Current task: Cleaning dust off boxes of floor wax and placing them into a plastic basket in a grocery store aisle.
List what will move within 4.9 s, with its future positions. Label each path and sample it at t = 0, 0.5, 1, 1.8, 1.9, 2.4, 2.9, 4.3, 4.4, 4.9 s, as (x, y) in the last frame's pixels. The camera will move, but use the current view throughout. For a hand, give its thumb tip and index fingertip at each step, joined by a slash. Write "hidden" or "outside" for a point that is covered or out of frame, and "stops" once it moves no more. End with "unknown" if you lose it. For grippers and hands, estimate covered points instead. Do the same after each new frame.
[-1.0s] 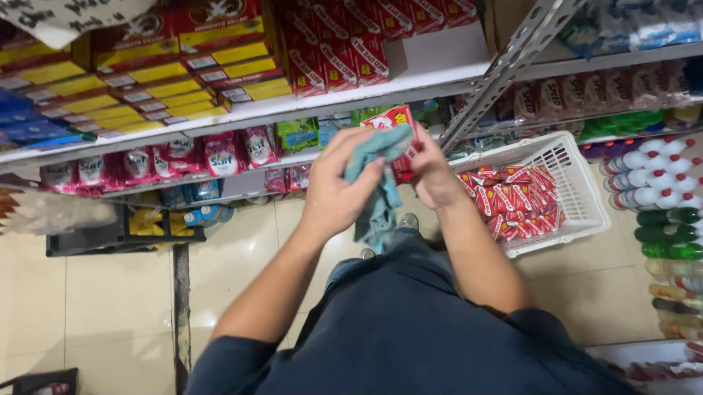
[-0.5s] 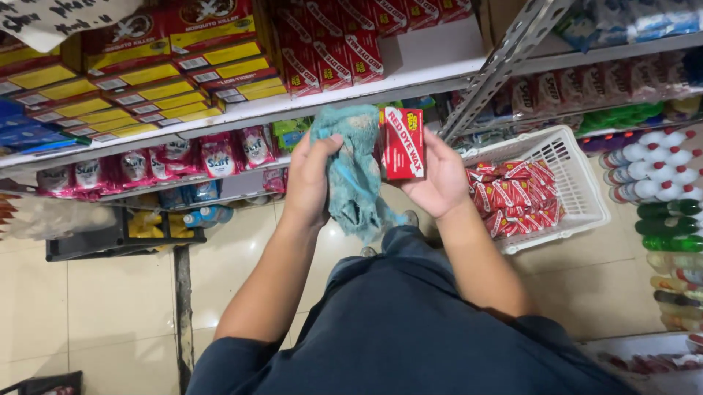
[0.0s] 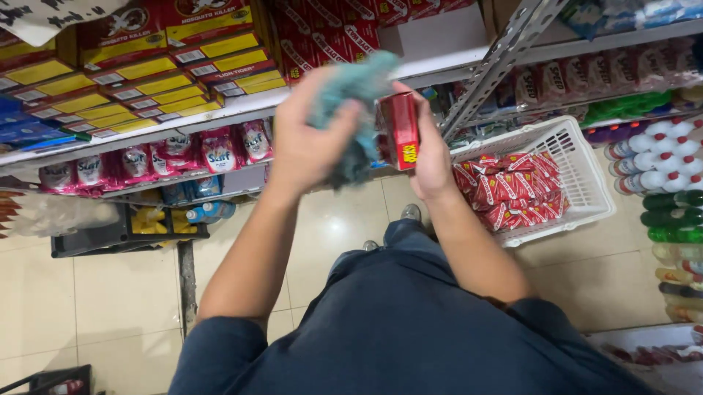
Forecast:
red floor wax box: (399, 131) (397, 119) (408, 132) (402, 115) (409, 115) (398, 103) (407, 108) (414, 140) (416, 136) (426, 120)
teal cleaning cloth: (351, 110) (386, 136) (353, 176) (396, 185) (386, 182) (410, 141) (329, 191) (377, 115) (414, 114) (410, 171)
left hand: (355, 111)/(352, 72) (395, 162)/(393, 114) (359, 174)/(367, 149) (398, 202)/(405, 171) (391, 199)/(394, 169) (410, 166)/(423, 127) (323, 118)/(344, 118) (369, 138)/(397, 75) (391, 135)/(423, 75) (393, 197)/(415, 145)
right hand: (426, 102)/(394, 82) (410, 104)/(411, 72) (415, 114)/(406, 112) (444, 78)/(397, 87) (447, 79)/(399, 86) (440, 92)/(402, 93) (435, 91)/(397, 92) (426, 71)/(415, 110) (417, 63)/(412, 99) (420, 79)/(410, 104)

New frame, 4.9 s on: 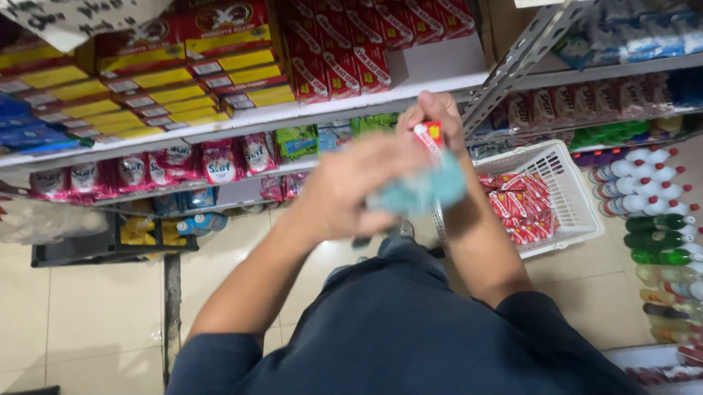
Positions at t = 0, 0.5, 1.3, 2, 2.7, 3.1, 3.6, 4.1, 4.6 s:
red floor wax box: (429, 140) (423, 138) (420, 120) (417, 105) (425, 112) (431, 116) (407, 128) (408, 124) (419, 124)
teal cleaning cloth: (420, 187) (426, 174) (410, 111) (403, 177) (420, 113) (410, 201) (363, 144) (402, 191) (379, 190)
left hand: (402, 211)/(426, 163) (408, 190)/(434, 156) (390, 133)/(417, 91) (394, 189)/(417, 154) (403, 134)/(437, 95) (396, 224)/(422, 180) (367, 152)/(377, 106) (396, 214)/(410, 177) (375, 206)/(390, 167)
right hand: (425, 102)/(415, 125) (412, 108)/(412, 134) (432, 110)/(411, 106) (445, 99)/(406, 81) (443, 105)/(412, 95) (463, 90)/(412, 90) (423, 113)/(398, 110) (433, 97)/(399, 106) (447, 112)/(387, 99)

